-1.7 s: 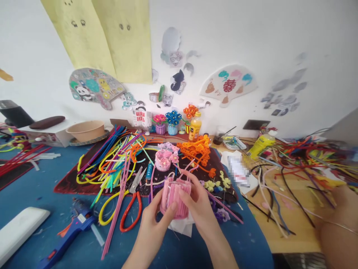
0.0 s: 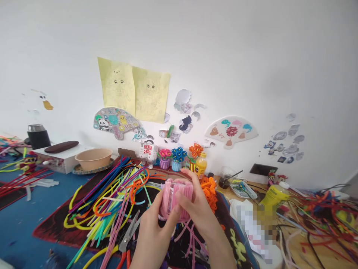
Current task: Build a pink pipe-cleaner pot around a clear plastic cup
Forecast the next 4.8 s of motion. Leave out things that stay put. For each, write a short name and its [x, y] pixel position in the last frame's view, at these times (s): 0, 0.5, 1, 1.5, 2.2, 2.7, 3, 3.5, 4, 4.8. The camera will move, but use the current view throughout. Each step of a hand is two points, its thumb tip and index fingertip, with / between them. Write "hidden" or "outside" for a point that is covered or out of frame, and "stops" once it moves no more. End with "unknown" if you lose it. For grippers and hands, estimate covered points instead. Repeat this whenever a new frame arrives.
pink pipe-cleaner covered cup: [176, 200] [166, 218] [181, 238] [201, 203] [204, 188] [202, 185] [195, 185] [192, 184] [190, 185] [199, 181]
right hand: [177, 189]/[182, 171] [169, 213]/[180, 182] outside/[198, 195] [213, 209]/[208, 169] [215, 177]/[208, 165] [219, 176]/[204, 162] [206, 176]/[199, 161] [196, 174]/[194, 164] [204, 171]/[193, 162] [209, 170]/[201, 168]

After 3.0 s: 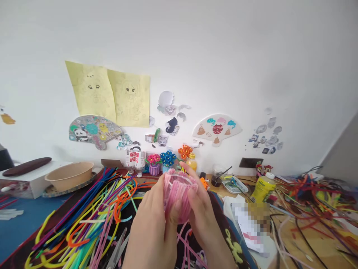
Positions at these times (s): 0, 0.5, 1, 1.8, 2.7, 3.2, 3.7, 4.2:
pink pipe-cleaner covered cup: [178, 196] [177, 195] [175, 195] [183, 190] [192, 188] [178, 191] [160, 213] [181, 249]
left hand: [176, 199]/[171, 175] [174, 189]/[169, 177] [170, 189]/[158, 172] [174, 194]/[178, 198] [180, 195]/[177, 186] [140, 213]/[143, 206] unknown
right hand: [188, 185]/[182, 167] [180, 183]/[179, 170] [189, 178]/[179, 167] [193, 175]/[186, 174] [199, 180]/[203, 169] [179, 195]/[181, 166] [164, 219]/[162, 183] [196, 240]/[179, 211]

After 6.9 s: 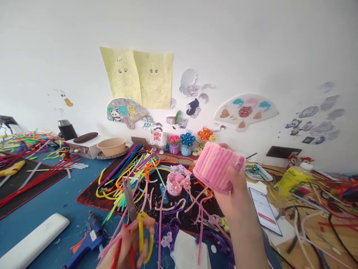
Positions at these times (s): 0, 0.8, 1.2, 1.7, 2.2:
pink pipe-cleaner covered cup: [217, 167] [219, 175] [220, 172] stops
red and yellow handled scissors: hidden [127, 199] [125, 147] [146, 134] hidden

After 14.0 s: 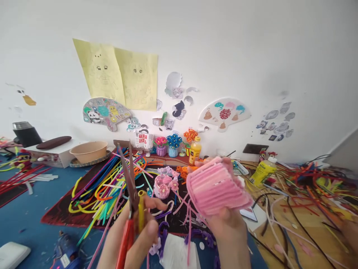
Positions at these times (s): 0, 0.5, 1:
pink pipe-cleaner covered cup: [218, 188] [213, 239] [221, 255]
red and yellow handled scissors: [133, 209] [129, 228] [135, 246]
left hand: [159, 213]/[156, 206] [179, 230]/[162, 224] [185, 253]/[167, 250]
right hand: [224, 214]/[220, 160] outside/[232, 212] outside/[229, 211]

